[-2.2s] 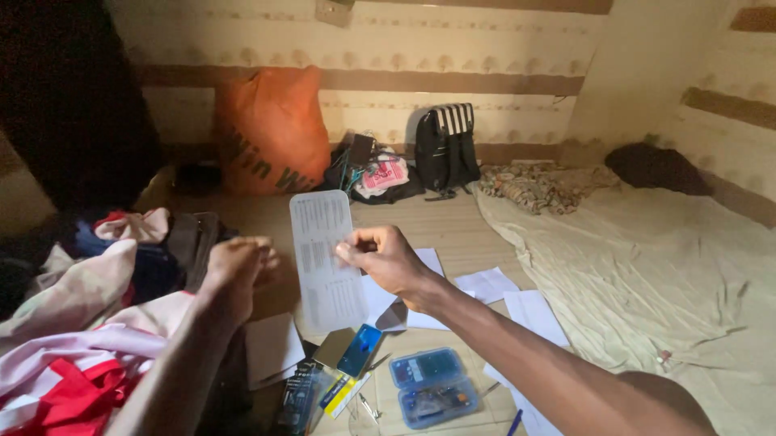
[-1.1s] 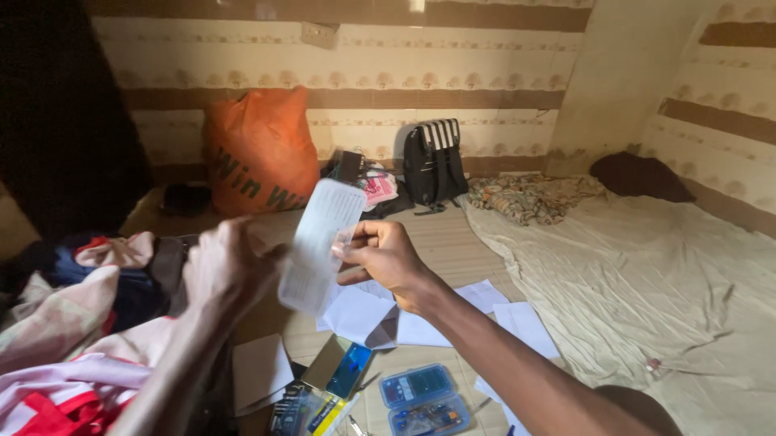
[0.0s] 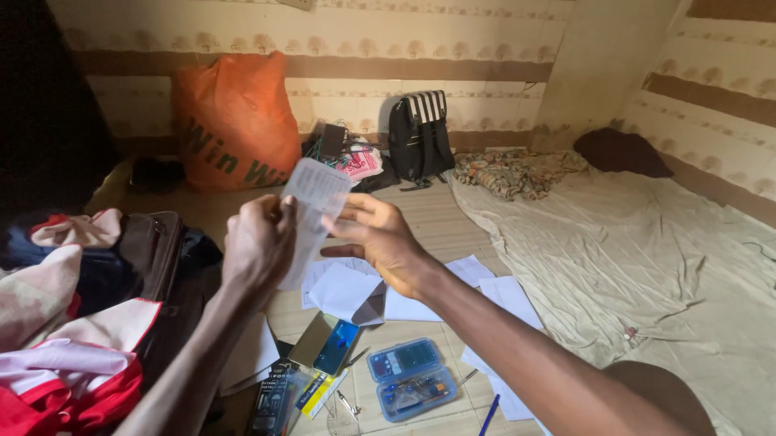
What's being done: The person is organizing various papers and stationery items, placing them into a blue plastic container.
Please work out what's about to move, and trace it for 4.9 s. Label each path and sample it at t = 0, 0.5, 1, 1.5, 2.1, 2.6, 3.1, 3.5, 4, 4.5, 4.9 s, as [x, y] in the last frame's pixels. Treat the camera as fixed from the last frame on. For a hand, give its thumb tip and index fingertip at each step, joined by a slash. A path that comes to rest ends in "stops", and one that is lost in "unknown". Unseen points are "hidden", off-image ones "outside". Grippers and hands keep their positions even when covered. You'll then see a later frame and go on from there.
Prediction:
translucent printed plastic sheet: [308, 218] [304, 215] [296, 181] [328, 191] [322, 183] [312, 156] [305, 234] [277, 166] [314, 194] [339, 191] [323, 177]
left hand: [291, 198]/[285, 215] [290, 169]/[306, 197] [270, 156]/[290, 177] [301, 169]/[277, 155] [328, 225]/[301, 167] [290, 193]/[299, 192] [295, 246]/[287, 241] [238, 166]/[252, 168] [282, 215]/[273, 208] [331, 234]/[288, 193] [297, 239]/[313, 240]
right hand: [328, 219]/[326, 204] [332, 236]/[330, 191] [324, 203]/[323, 177] [335, 196]/[325, 185] [334, 187]/[326, 177] [281, 227]/[273, 156] [317, 165]/[301, 151] [332, 196]/[317, 229] [311, 186]/[322, 151] [348, 180]/[333, 174] [319, 205]/[330, 185]

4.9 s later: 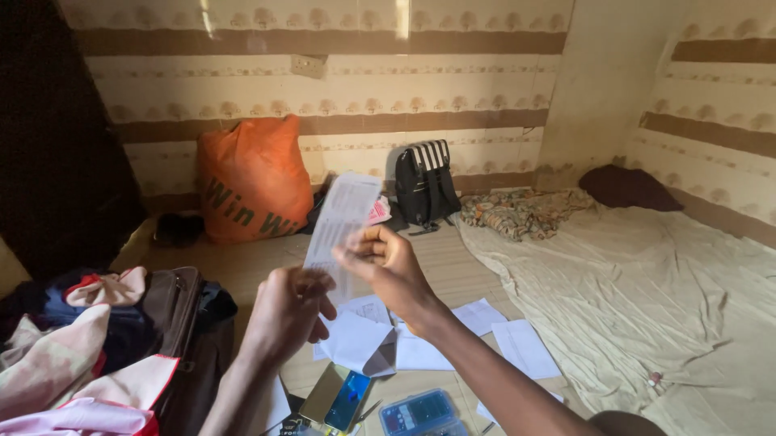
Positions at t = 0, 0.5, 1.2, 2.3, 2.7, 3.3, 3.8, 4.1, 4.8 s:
translucent printed plastic sheet: [339, 233] [351, 261] [409, 347] [430, 429] [430, 433] [429, 428] [430, 428] [428, 425] [415, 371]
blue plastic hinged case: [422, 418] [422, 418] [422, 418] [422, 418] [422, 418] [422, 418] [425, 413] [422, 410] [409, 361]
left hand: [316, 290]/[331, 289] [315, 278]/[325, 281] [371, 363]/[370, 354] outside/[391, 432] outside/[389, 432] [390, 430]/[390, 430] [398, 428]/[394, 435] [403, 425]/[400, 431] [373, 378]/[371, 370]
right hand: [337, 258]/[346, 239] [375, 266]/[372, 273] [442, 346]/[441, 346] [466, 414]/[461, 405] [466, 421]/[460, 406] [453, 417]/[456, 403] [462, 422]/[462, 400] [446, 408]/[446, 411] [435, 348]/[441, 345]

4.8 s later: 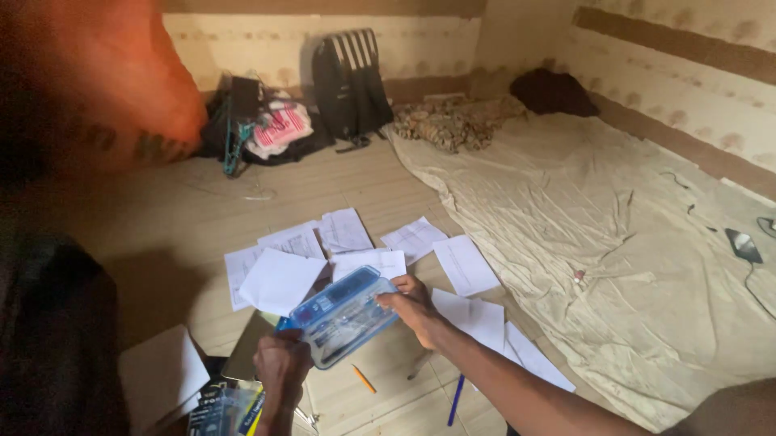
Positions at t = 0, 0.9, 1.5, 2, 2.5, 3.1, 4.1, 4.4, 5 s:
translucent printed plastic sheet: [353, 327] [328, 226] [356, 192] [365, 201] [372, 204] [385, 205] [395, 198] [392, 195] [401, 200]
blue plastic hinged case: [344, 316] [324, 208] [334, 181] [337, 189] [346, 191] [347, 190] [357, 187] stops
left hand: [302, 344]/[299, 333] [226, 261]/[227, 248] [260, 209]/[248, 203] [276, 222]/[275, 245] [274, 209]/[281, 243] [286, 221]/[291, 238] [288, 205]/[316, 225] [303, 212]/[320, 275] [375, 237]/[341, 182]
right hand: [375, 299]/[381, 294] [376, 202]/[380, 178] [351, 185]/[346, 173] [359, 196]/[354, 180] [371, 201]/[366, 186] [382, 183]/[354, 175] [383, 186]/[365, 177] [401, 153]/[367, 163] [412, 150]/[350, 171]

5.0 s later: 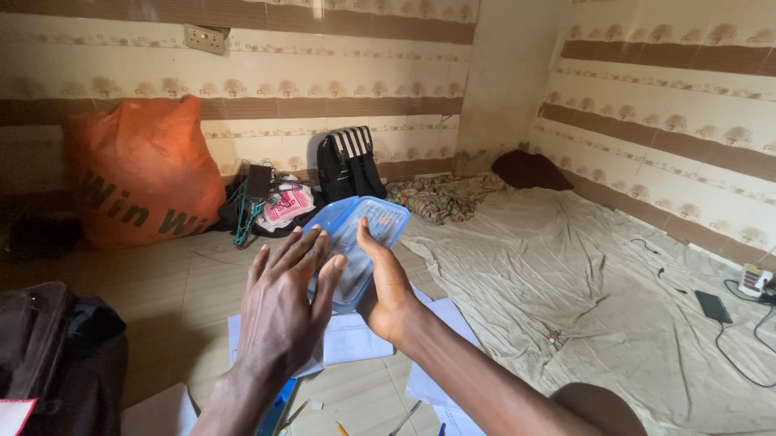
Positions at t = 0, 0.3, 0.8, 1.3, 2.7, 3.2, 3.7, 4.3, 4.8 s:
translucent printed plastic sheet: [360, 248] [359, 247] [351, 241] [328, 247] [381, 247] [429, 235] [475, 253] [496, 261] [499, 268]
blue plastic hinged case: [346, 245] [340, 245] [332, 239] [299, 252] [366, 241] [414, 233] [461, 249] [483, 258] [485, 264]
left hand: [340, 268]/[323, 237] [343, 271]/[327, 245] [354, 237]/[337, 207] [354, 246]/[316, 216] [342, 204]/[328, 191] [327, 207]/[327, 200] [364, 246]/[358, 252] [433, 330]/[431, 327] [437, 404]/[441, 392]
right hand: [367, 219]/[331, 232] [363, 222]/[332, 235] [365, 216]/[329, 223] [361, 224]/[306, 229] [388, 228]/[361, 231] [440, 210]/[415, 215] [485, 234]/[465, 237] [506, 243]/[490, 248] [513, 251]/[495, 253]

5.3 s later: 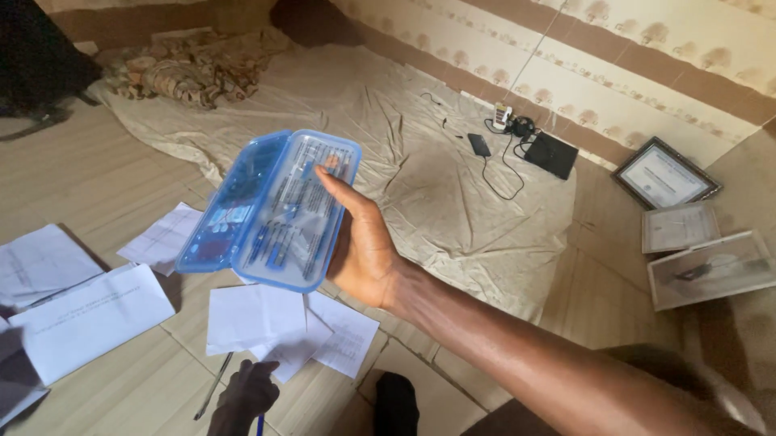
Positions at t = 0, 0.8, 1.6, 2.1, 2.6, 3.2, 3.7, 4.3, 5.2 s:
translucent printed plastic sheet: [297, 210] [303, 210] [274, 196] [126, 161] hidden hidden hidden hidden outside
blue plastic hinged case: [270, 207] [273, 209] [240, 195] [72, 164] hidden hidden hidden hidden hidden
blue pen: [261, 418] [264, 392] [151, 348] hidden hidden hidden hidden hidden hidden
left hand: [269, 380]/[274, 363] [262, 418]/[259, 408] [176, 356]/[174, 372] unknown
right hand: [324, 172]/[291, 178] [329, 169]/[290, 178] [299, 149]/[256, 158] [128, 113]/[108, 100] unknown

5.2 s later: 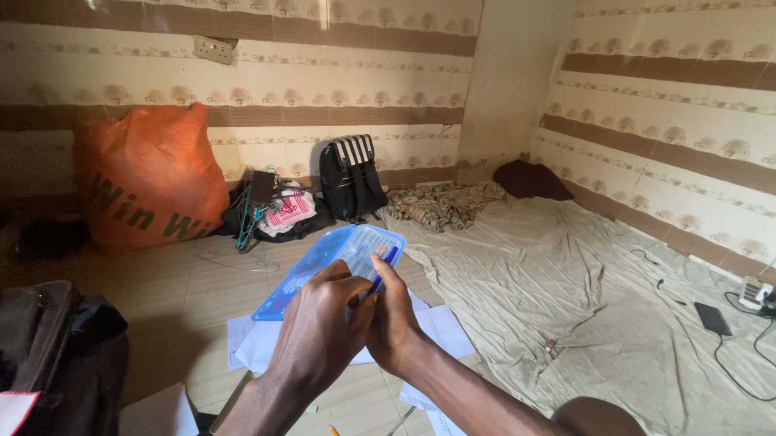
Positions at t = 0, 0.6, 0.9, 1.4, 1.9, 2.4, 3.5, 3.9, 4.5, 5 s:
translucent printed plastic sheet: [366, 257] [372, 254] [384, 256] [397, 265] [410, 258] [433, 250] [446, 254] [454, 259] [467, 250] [473, 255]
blue plastic hinged case: [337, 264] [345, 262] [359, 258] [386, 262] [399, 256] [420, 249] [437, 252] [443, 257] [452, 247] [458, 250]
blue pen: [380, 272] [386, 272] [399, 270] [420, 265] [430, 259] [450, 253] [461, 258] [470, 264] [483, 257] [493, 261]
left hand: [369, 303]/[363, 304] [376, 302]/[376, 289] [386, 297]/[381, 279] [321, 236]/[321, 229] [340, 253]/[342, 240] [328, 242]/[317, 240] [392, 356]/[391, 359] [386, 430]/[387, 425] outside/[398, 431] outside
right hand: [379, 257]/[353, 283] [372, 259]/[357, 279] [385, 251]/[361, 263] [425, 231]/[386, 242] [437, 228]/[398, 236] [483, 230]/[439, 228] [489, 242]/[455, 239] [494, 247]/[460, 243] [506, 240]/[472, 235] [514, 241]/[480, 238]

